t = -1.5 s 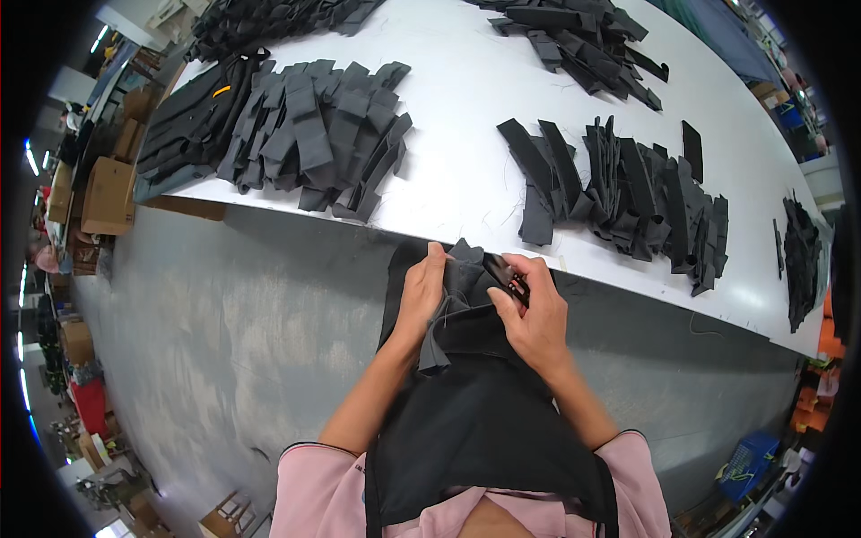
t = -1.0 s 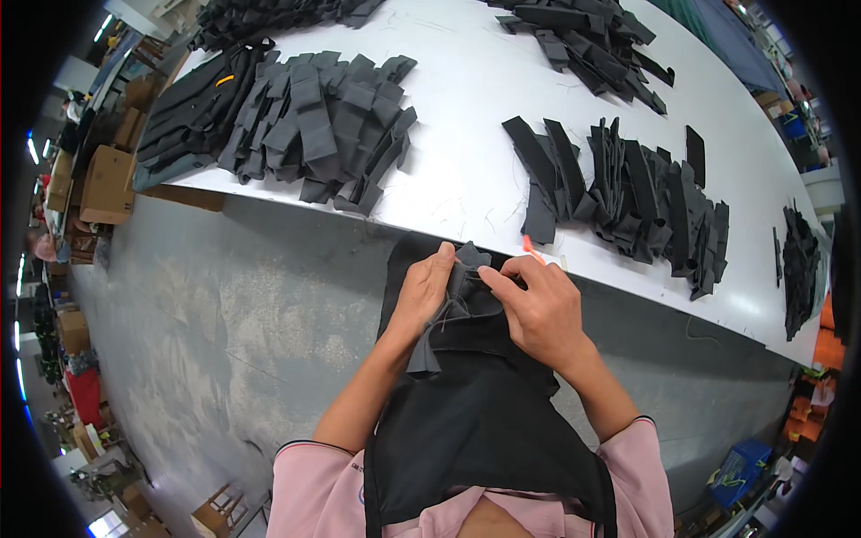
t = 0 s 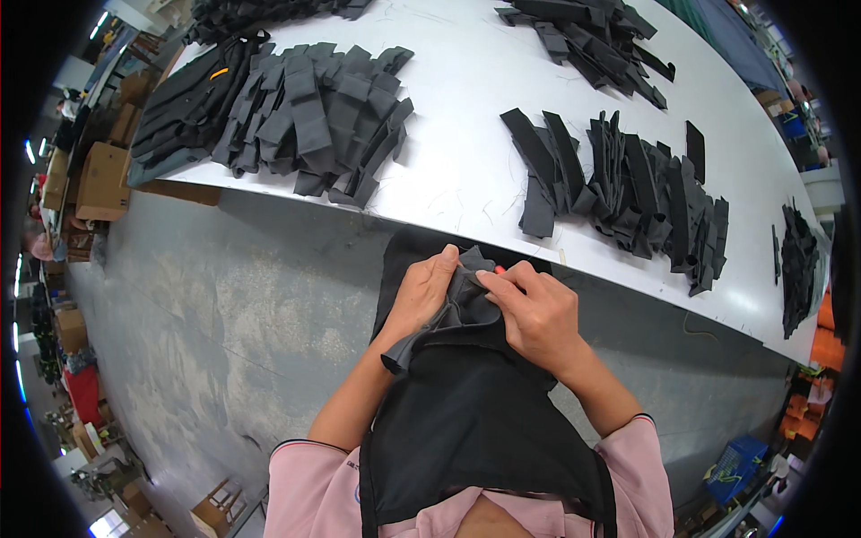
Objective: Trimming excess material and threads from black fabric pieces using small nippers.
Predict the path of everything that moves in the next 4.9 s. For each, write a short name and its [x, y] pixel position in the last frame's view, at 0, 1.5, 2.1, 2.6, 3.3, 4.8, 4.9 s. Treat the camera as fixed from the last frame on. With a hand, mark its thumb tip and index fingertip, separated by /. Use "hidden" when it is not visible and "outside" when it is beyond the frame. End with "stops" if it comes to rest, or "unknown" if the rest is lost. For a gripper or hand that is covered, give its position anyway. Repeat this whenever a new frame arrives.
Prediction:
dark gray fabric strip: [455, 299] [448, 310] [456, 299] [448, 323] [477, 299] [442, 263] [433, 253]
thread nippers with orange cord: [492, 289] [479, 302] [495, 331] [486, 307] [511, 324] [498, 292] [479, 263]
left hand: [452, 245]/[459, 281] [454, 252]/[464, 290] [448, 249]/[449, 283] [460, 263]/[465, 296] [468, 285]/[472, 265] [448, 278]/[437, 254] [445, 259]/[448, 248]
right hand: [495, 296]/[489, 276] [489, 309]/[480, 294] [485, 331]/[478, 301] [498, 315]/[488, 292] [514, 316]/[508, 306] [491, 297]/[493, 277] [474, 273]/[481, 252]

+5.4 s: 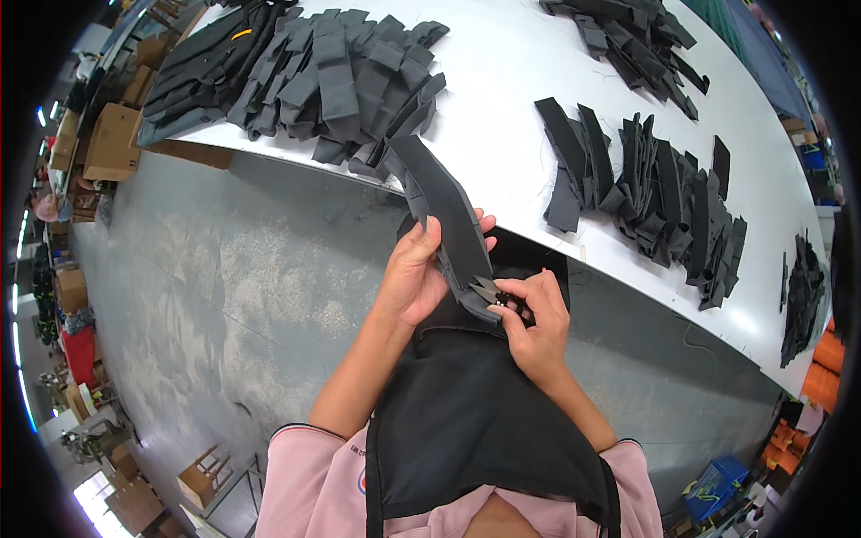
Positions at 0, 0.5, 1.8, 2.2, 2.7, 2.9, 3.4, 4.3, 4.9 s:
dark gray fabric strip: [451, 226] [453, 231] [457, 220] [460, 231] [463, 238] [463, 236] [439, 244] [453, 248] [460, 248]
thread nippers with orange cord: [500, 297] [499, 309] [486, 281] [508, 275] [510, 276] [507, 279] [486, 279] [487, 299] [532, 268]
left hand: [426, 213]/[466, 205] [425, 220]/[463, 211] [441, 236]/[471, 220] [442, 233]/[468, 224] [445, 239]/[468, 231] [444, 237]/[469, 232] [440, 247]/[435, 275] [451, 244]/[484, 262] [467, 242]/[478, 225]
right hand: [496, 305]/[503, 284] [500, 313]/[504, 297] [488, 288]/[492, 270] [511, 285]/[516, 266] [511, 283]/[517, 266] [504, 287]/[512, 272] [479, 291]/[483, 269] [475, 304]/[482, 280] [524, 276]/[535, 253]

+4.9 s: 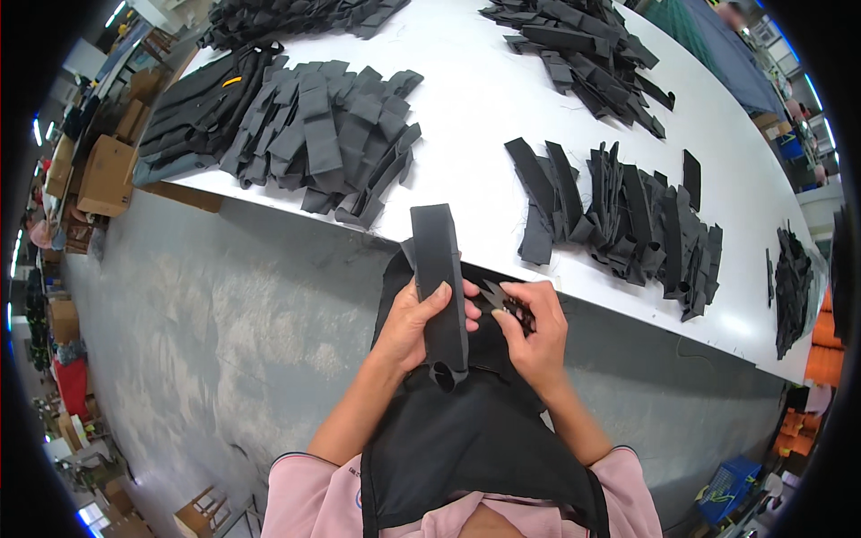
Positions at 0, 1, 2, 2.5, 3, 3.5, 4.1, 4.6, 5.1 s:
dark gray fabric strip: [440, 289] [453, 302] [471, 311] [467, 319] [465, 282] [454, 262] [497, 313] [456, 303] [463, 298]
thread nippers with orange cord: [507, 303] [502, 294] [518, 256] [519, 270] [510, 269] [509, 284] [539, 261] [509, 301] [504, 302]
left hand: [445, 283]/[456, 267] [466, 300]/[473, 292] [474, 303]/[479, 287] [462, 278]/[481, 257] [475, 294]/[476, 260] [455, 299]/[467, 260] [449, 328]/[433, 245] [463, 290]/[468, 284] [474, 298]/[476, 288]
right hand: [500, 310]/[509, 288] [498, 299]/[501, 283] [497, 261]/[501, 244] [513, 276]/[525, 252] [506, 277]/[510, 266] [506, 288]/[517, 273] [510, 267]/[514, 267] [502, 308]/[512, 289] [494, 305]/[502, 287]

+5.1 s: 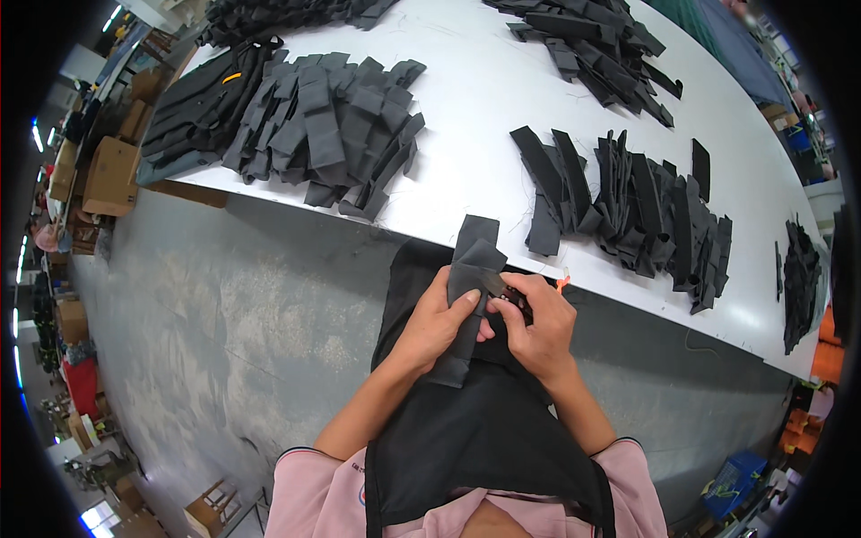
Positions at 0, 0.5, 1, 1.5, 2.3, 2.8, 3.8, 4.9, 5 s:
dark gray fabric strip: [467, 291] [476, 270] [478, 290] [479, 280] [467, 320] [468, 329] [464, 290] stops
thread nippers with orange cord: [509, 295] [493, 296] [512, 294] [495, 316] [486, 324] [493, 324] [494, 318] [521, 286] [517, 283]
left hand: [478, 291]/[481, 280] [472, 295]/[465, 263] [486, 307]/[478, 282] [479, 301]/[474, 292] [472, 331]/[476, 334] [475, 336]/[478, 340] [458, 274]/[476, 286] [466, 292]/[471, 271] unknown
right hand: [499, 298]/[507, 279] [494, 300]/[499, 281] [485, 308]/[495, 289] [489, 316]/[481, 296] [494, 330]/[494, 307] [500, 334]/[495, 318] [496, 329]/[500, 313] [519, 291]/[530, 275] [516, 291]/[525, 274]

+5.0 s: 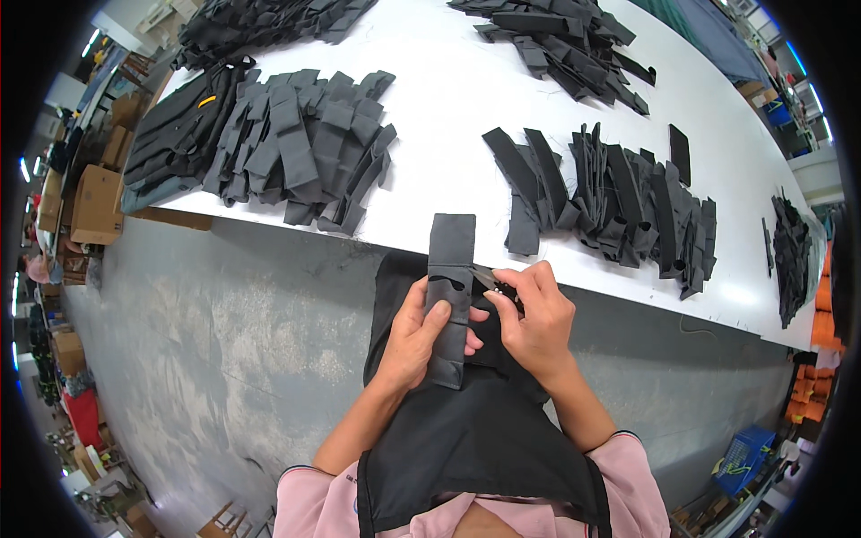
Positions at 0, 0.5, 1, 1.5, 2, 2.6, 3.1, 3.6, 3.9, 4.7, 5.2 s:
dark gray fabric strip: [449, 300] [449, 303] [453, 301] [457, 299] [462, 301] [458, 306] [399, 252] [402, 253] [398, 255] [403, 256] [415, 268]
thread nippers with orange cord: [496, 285] [499, 288] [492, 285] [475, 294] [479, 292] [510, 283] [475, 322] [464, 332] [473, 336] [467, 346] [444, 374]
right hand: [496, 294]/[503, 276] [497, 295]/[504, 278] [493, 293]/[498, 280] [486, 299]/[478, 281] [489, 298]/[481, 278] [503, 286]/[507, 274] [468, 331]/[470, 312] [463, 338]/[465, 321] [472, 342]/[476, 328] [472, 349]/[470, 334] [462, 362]/[444, 359]

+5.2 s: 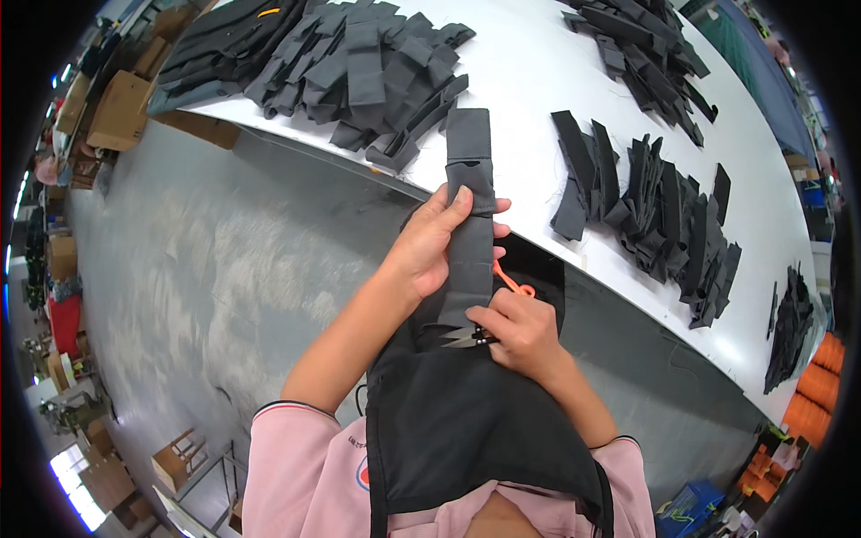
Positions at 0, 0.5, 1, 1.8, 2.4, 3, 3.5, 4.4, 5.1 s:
dark gray fabric strip: [471, 218] [472, 223] [476, 225] [480, 224] [483, 226] [486, 231] [495, 269] [466, 293] [473, 296]
thread nippers with orange cord: [472, 336] [517, 301] [510, 297] [508, 295] [486, 296] [501, 297] [544, 267] [547, 288] [540, 286]
left hand: [468, 183]/[487, 186] [467, 188]/[479, 187] [475, 195]/[483, 191] [481, 198]/[488, 193] [481, 203]/[490, 203] [477, 200]/[496, 208] [491, 281]/[486, 227] [488, 272]/[483, 253] [497, 282]/[498, 255]
right hand: [492, 328]/[477, 319] [510, 313]/[523, 285] [513, 309]/[518, 289] [513, 308]/[517, 290] [491, 307]/[499, 293] [503, 303]/[511, 290] [529, 254]/[533, 243] [532, 288]/[542, 270] [536, 292]/[545, 275]

